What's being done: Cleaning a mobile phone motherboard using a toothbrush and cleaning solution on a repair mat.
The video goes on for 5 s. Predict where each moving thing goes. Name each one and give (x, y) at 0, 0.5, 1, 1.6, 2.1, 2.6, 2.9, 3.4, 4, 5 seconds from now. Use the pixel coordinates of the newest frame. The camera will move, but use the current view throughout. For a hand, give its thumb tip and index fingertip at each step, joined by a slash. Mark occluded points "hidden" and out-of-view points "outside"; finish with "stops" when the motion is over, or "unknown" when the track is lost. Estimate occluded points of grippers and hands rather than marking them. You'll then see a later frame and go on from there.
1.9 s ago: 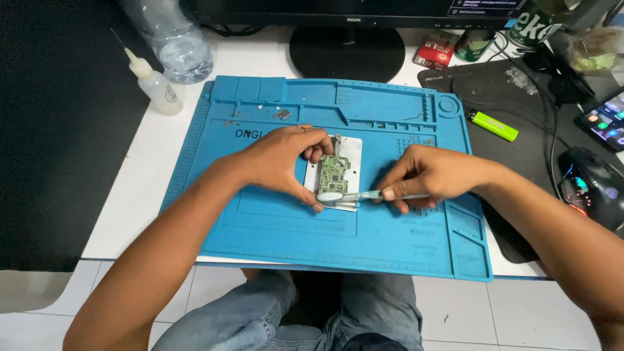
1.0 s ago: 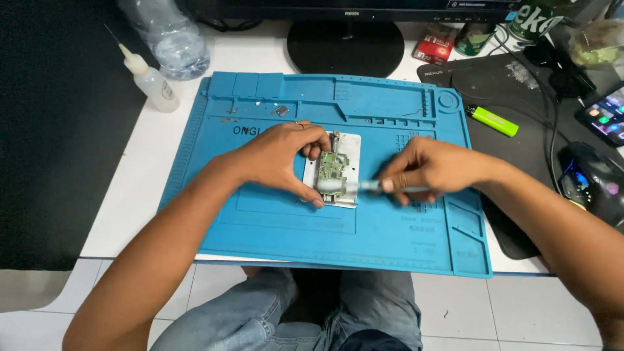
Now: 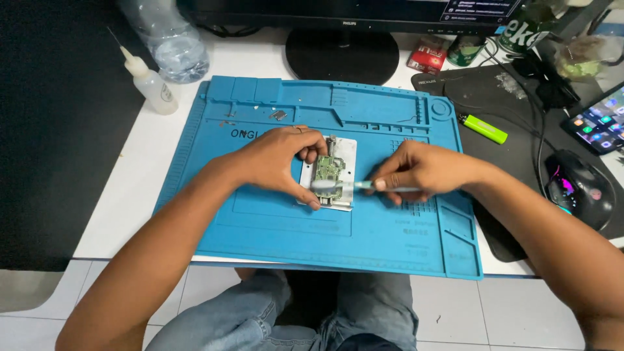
white and teal toothbrush: (368, 185) (366, 179) (373, 162) (374, 161) (367, 191) (369, 170) (368, 171) (370, 160) (370, 163) (366, 187)
right hand: (373, 187)/(387, 208) (367, 181)/(389, 204) (377, 164)/(394, 188) (379, 162)/(392, 187) (373, 194)/(381, 212) (376, 170)/(373, 189) (375, 172)/(378, 194) (375, 162)/(388, 186) (375, 164)/(391, 189) (370, 188)/(383, 212)

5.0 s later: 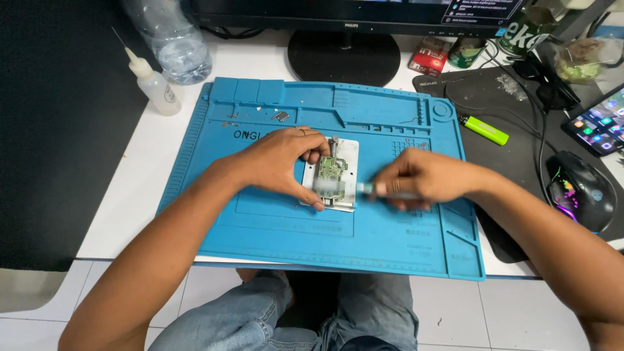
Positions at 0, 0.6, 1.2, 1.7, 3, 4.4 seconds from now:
white and teal toothbrush: (369, 188) (369, 182) (370, 179) (377, 164) (369, 192) (377, 164)
right hand: (373, 190)/(386, 214) (374, 183)/(394, 208) (378, 179)/(388, 205) (383, 164)/(396, 186) (374, 192)/(398, 214) (380, 163)/(399, 185)

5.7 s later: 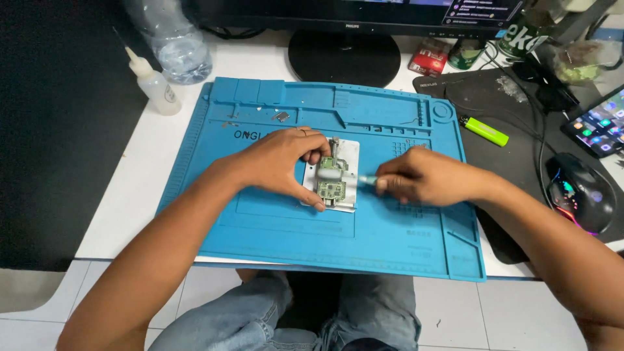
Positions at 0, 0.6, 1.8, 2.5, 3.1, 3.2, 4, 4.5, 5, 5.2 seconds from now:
white and teal toothbrush: (371, 180) (370, 179) (372, 177) (368, 192) (371, 187) (376, 164) (370, 189) (369, 180) (374, 169) (369, 194)
right hand: (374, 180)/(396, 201) (375, 179)/(387, 199) (376, 178)/(390, 197) (379, 193)/(383, 213) (379, 191)/(401, 209) (379, 165)/(395, 183) (379, 192)/(391, 211) (375, 180)/(392, 199) (379, 168)/(396, 188) (377, 196)/(396, 216)

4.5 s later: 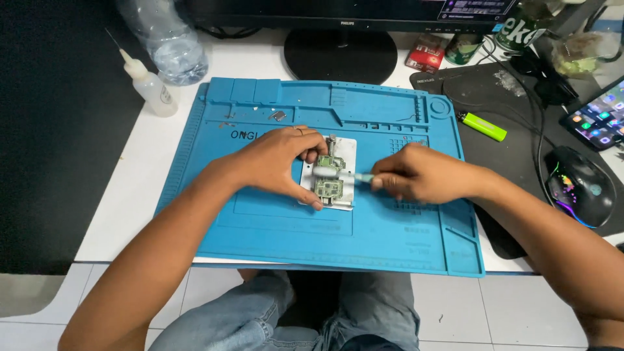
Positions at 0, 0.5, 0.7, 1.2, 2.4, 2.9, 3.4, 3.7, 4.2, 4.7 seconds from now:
white and teal toothbrush: (367, 177) (371, 166) (366, 192) (366, 180) (369, 175) (373, 163) (368, 192) (370, 191) (368, 189) (372, 164)
right hand: (372, 178)/(390, 196) (377, 165)/(394, 184) (375, 193)/(394, 212) (372, 181)/(390, 204) (376, 181)/(392, 201) (376, 163)/(388, 182) (376, 195)/(392, 215) (378, 193)/(390, 211) (374, 192)/(393, 213) (378, 166)/(394, 187)

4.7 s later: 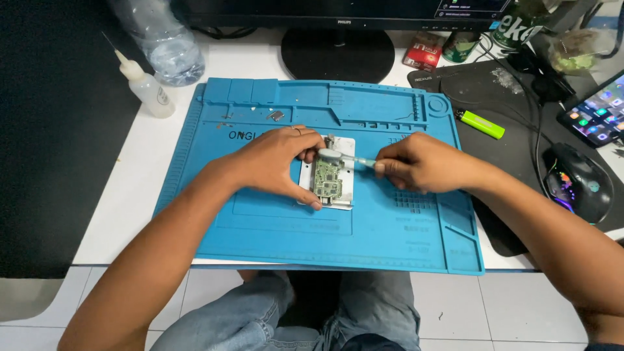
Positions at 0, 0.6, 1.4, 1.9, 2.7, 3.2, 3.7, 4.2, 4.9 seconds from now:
white and teal toothbrush: (371, 163) (371, 165) (371, 160) (365, 190) (365, 192) (370, 165) (368, 174) (364, 192) (372, 160)
right hand: (376, 165)/(392, 186) (378, 168)/(390, 189) (376, 161)/(390, 179) (373, 193)/(392, 212) (371, 193)/(383, 214) (375, 165)/(389, 186) (373, 177)/(389, 198) (371, 191)/(384, 214) (376, 163)/(390, 181)

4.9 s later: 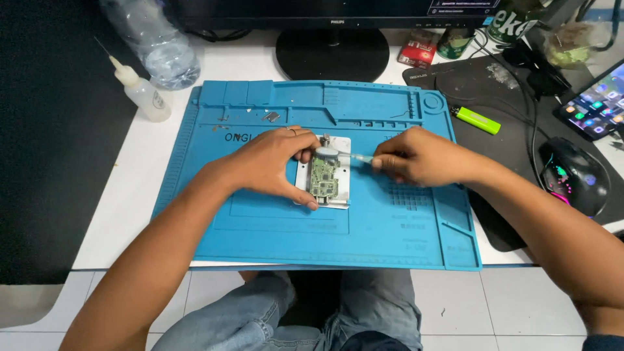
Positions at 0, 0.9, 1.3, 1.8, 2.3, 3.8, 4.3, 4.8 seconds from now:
white and teal toothbrush: (369, 159) (369, 160) (362, 183) (369, 159) (364, 174) (369, 159) (363, 179) (361, 190)
right hand: (372, 162)/(387, 180) (375, 159)/(385, 179) (367, 186)/(386, 207) (373, 159)/(385, 180) (368, 175)/(392, 194) (373, 159)/(379, 176) (371, 178)/(379, 197) (368, 192)/(380, 211)

